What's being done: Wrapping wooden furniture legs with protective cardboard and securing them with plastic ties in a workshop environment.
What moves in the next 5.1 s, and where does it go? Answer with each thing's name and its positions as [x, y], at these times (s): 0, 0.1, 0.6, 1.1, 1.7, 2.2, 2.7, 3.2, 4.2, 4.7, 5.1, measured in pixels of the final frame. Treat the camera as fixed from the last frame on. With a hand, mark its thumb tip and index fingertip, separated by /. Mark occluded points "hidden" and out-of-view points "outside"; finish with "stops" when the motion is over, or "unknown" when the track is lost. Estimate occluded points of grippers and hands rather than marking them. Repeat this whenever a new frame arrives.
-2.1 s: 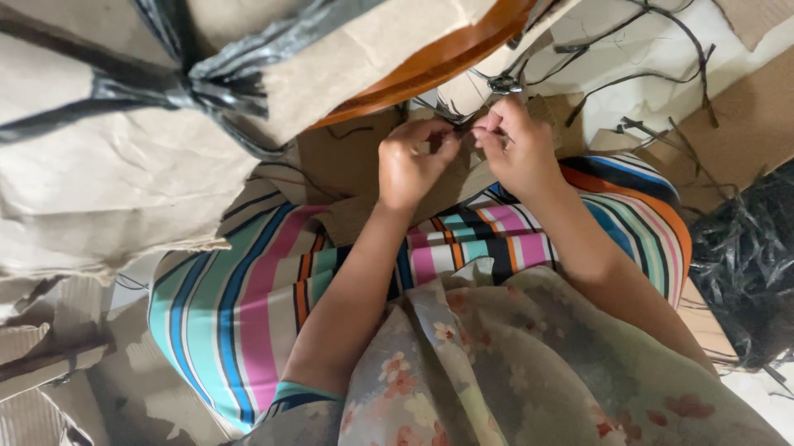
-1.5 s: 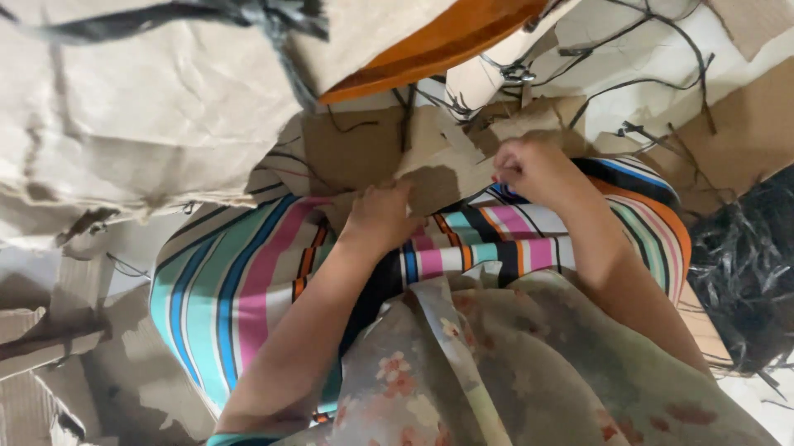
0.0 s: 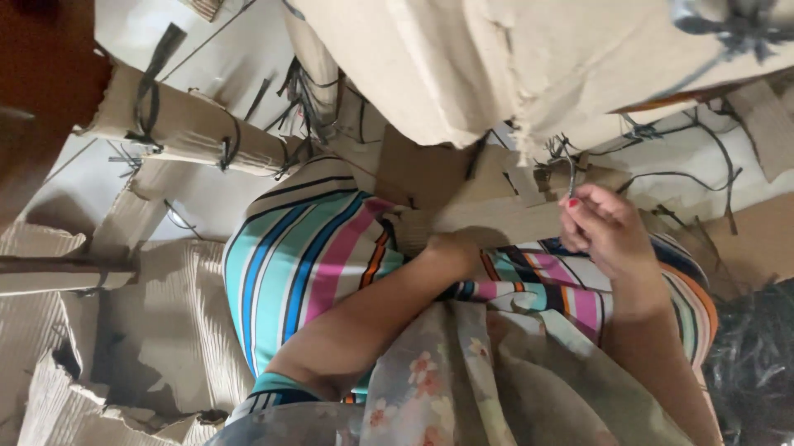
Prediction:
black plastic tie: [571, 171] [572, 211] [521, 185] [546, 173] [568, 169] [544, 166] [524, 165] [522, 172] [521, 173] [539, 183] [529, 192]
left hand: [485, 259]/[473, 246] [458, 261]/[458, 248] [490, 194]/[511, 158] [510, 199]/[548, 171] [509, 194]/[536, 169] [505, 197]/[522, 188] [489, 167]/[491, 143] [480, 151]/[502, 141] [518, 187]/[522, 183] [535, 182]/[537, 183] [524, 206]/[529, 215]
right hand: [573, 207]/[564, 204] [580, 227]/[572, 220] [529, 212]/[545, 186] [540, 202]/[551, 170] [617, 170]/[614, 170] [551, 168]/[551, 158] [538, 177]/[547, 158] [534, 176]/[541, 154] [531, 174]/[531, 171] [547, 203]/[543, 195] [529, 199]/[537, 188]

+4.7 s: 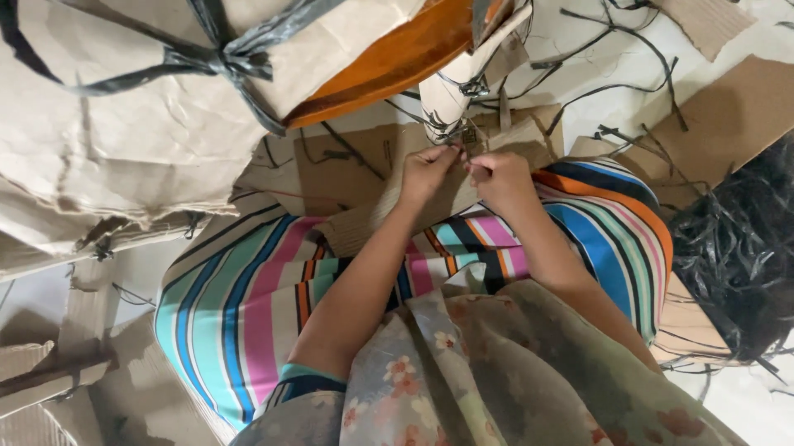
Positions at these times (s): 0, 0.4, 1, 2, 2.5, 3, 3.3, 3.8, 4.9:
black plastic tie: [462, 151] [456, 163] [446, 169] [446, 154] [445, 151] [447, 148] [442, 147] [451, 145] [453, 158]
left hand: [459, 151]/[463, 151] [457, 179]/[465, 185] [443, 192]/[448, 188] [439, 165]/[443, 162] [436, 166]/[432, 150] [434, 160]/[432, 155] [401, 136]/[410, 137] [417, 145]/[425, 157] [442, 159]/[444, 155]
right hand: [474, 170]/[469, 163] [458, 171]/[464, 156] [449, 173]/[455, 172] [458, 159]/[455, 148] [452, 160]/[452, 150] [459, 160]/[459, 153] [471, 155]/[467, 159] [477, 149]/[481, 141] [464, 187]/[457, 200]

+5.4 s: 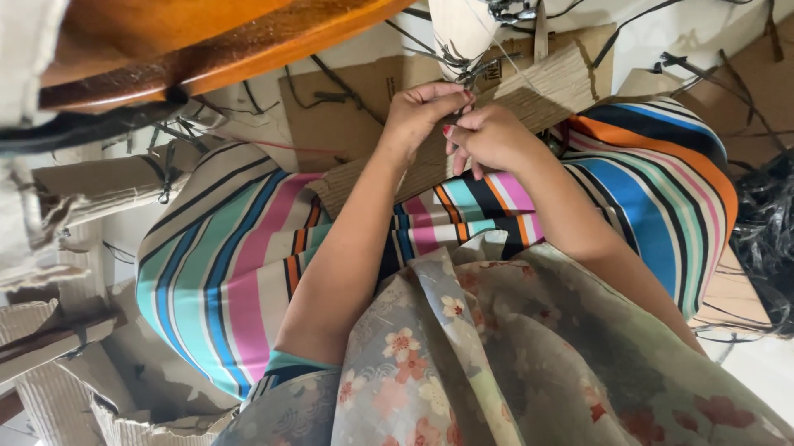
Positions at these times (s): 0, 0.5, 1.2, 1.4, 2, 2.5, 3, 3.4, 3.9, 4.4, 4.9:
black plastic tie: [465, 99] [467, 93] [461, 86] [463, 86] [464, 86] [462, 87] [453, 98] [453, 86] [450, 87] [450, 88] [462, 86]
left hand: [463, 99]/[466, 94] [458, 101]/[460, 92] [458, 104]/[460, 95] [458, 102]/[462, 96] [458, 104]/[458, 98] [459, 111]/[459, 101] [464, 111]/[464, 93] [463, 112]/[468, 98] [453, 116]/[463, 97] [430, 116]/[455, 95] [427, 110]/[441, 101]
right hand: [452, 135]/[452, 157] [471, 112]/[470, 96] [484, 100]/[471, 90] [479, 97]/[473, 86] [473, 90]/[476, 79] [473, 90]/[476, 82] [476, 91]/[474, 84] [479, 96]/[473, 87] [476, 100]/[473, 84] [483, 92]/[475, 90] [492, 78]/[494, 80]

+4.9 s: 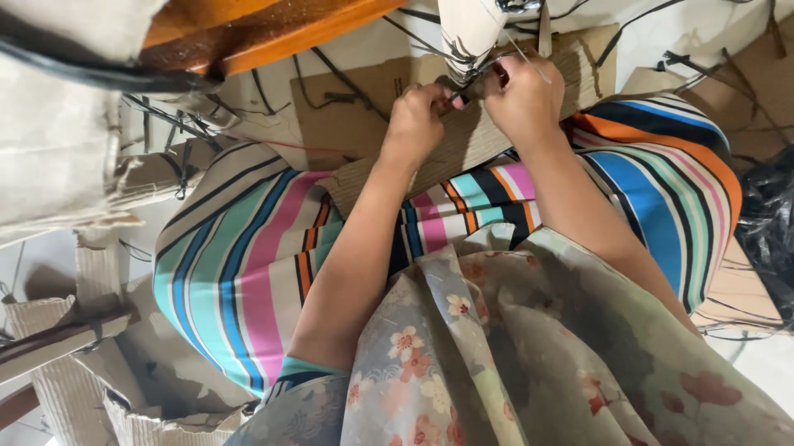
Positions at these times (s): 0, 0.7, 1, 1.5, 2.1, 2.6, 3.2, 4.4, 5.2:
wooden stool wrapped in cardboard: [180, 43] [180, 43] [180, 43] [180, 43] [180, 43] [180, 43] outside outside outside
black plastic tie: [469, 82] [454, 98] [454, 98] [454, 98] [454, 98] [454, 98] hidden hidden hidden
long corrugated cardboard strip: [462, 134] [460, 129] [458, 145] [418, 175] stops
left hand: [433, 108]/[447, 99] [429, 192]/[430, 177] [419, 184]/[429, 160] [422, 168]/[443, 140] [427, 145]/[445, 117] [425, 125]/[371, 86] [334, 89]/[257, 16] [409, 59]/[327, 40] [415, 75]/[374, 69]
right hand: [498, 75]/[500, 77] [467, 148]/[462, 126] [466, 147]/[462, 124] [463, 66]/[501, 10] [461, 63]/[497, 9] [457, 64]/[490, 15] [408, 90]/[442, 39] [420, 112]/[421, 78] [486, 102]/[487, 102]

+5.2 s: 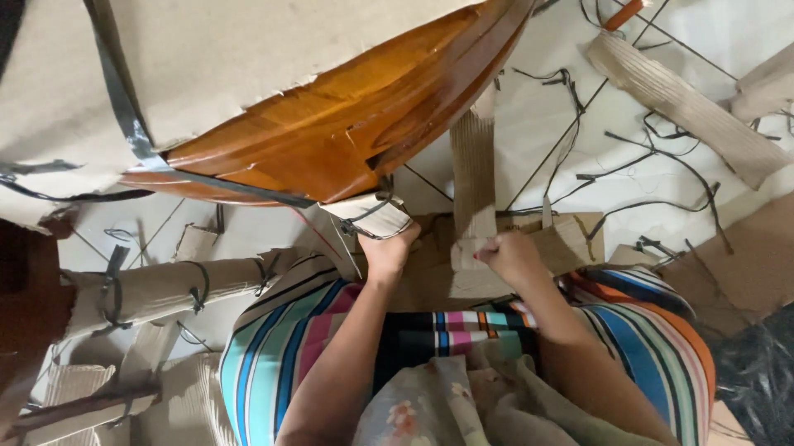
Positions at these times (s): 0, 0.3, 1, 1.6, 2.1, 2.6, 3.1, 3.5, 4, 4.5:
wooden stool wrapped in cardboard: [261, 93] [238, 114] [242, 136] [253, 114] stops
long corrugated cardboard strip: [533, 258] [533, 258] [533, 258] [501, 267] [517, 220] [517, 226] [524, 224] [565, 266] [608, 286] [594, 261]
folded corrugated cardboard strip: [474, 186] [478, 236] [452, 196] [450, 172] [450, 172] [450, 172] [490, 218] [510, 252] hidden hidden
left hand: [427, 233]/[396, 226] [424, 232]/[390, 216] [395, 232]/[371, 217] [426, 272]/[355, 232] [459, 279]/[399, 225] [446, 248]/[422, 200] [463, 255]/[438, 205] [486, 300]/[482, 291] [560, 346]/[574, 336] [545, 360]/[573, 357]
right hand: [482, 255]/[482, 255] [532, 307]/[525, 299] [513, 244]/[511, 222] [479, 259]/[478, 255] [530, 217]/[520, 198] [489, 217]/[495, 199] [513, 222]/[515, 220] [550, 263]/[553, 265] [642, 305]/[625, 306] [628, 283]/[609, 281]

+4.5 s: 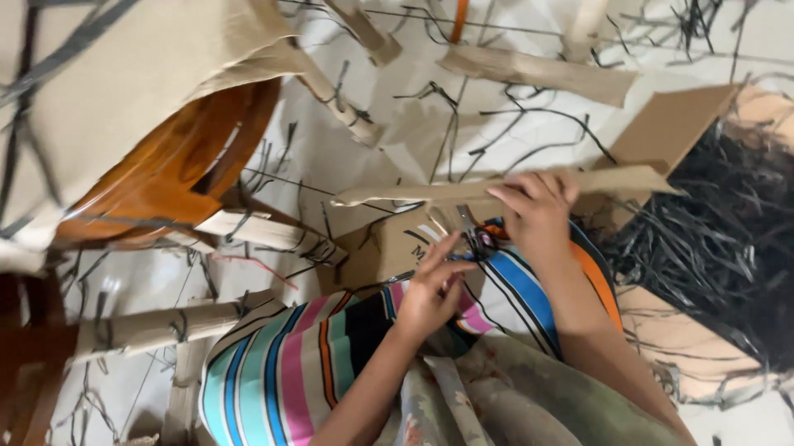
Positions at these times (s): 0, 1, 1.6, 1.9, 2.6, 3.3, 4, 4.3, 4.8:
left hand: [461, 278]/[477, 265] [654, 322]/[672, 327] [651, 308]/[652, 306] [647, 310]/[656, 305] [612, 335]/[622, 331] [453, 435]/[480, 439] [483, 345]/[504, 346] [508, 319]/[492, 319] [474, 377]/[484, 356]
right hand: [507, 189]/[486, 191] [617, 306]/[629, 276] [727, 309]/[780, 287] [680, 320]/[679, 287] [624, 329]/[637, 310] [492, 335]/[490, 318] [508, 289]/[507, 285] [499, 285]/[500, 277] [494, 286]/[505, 269]

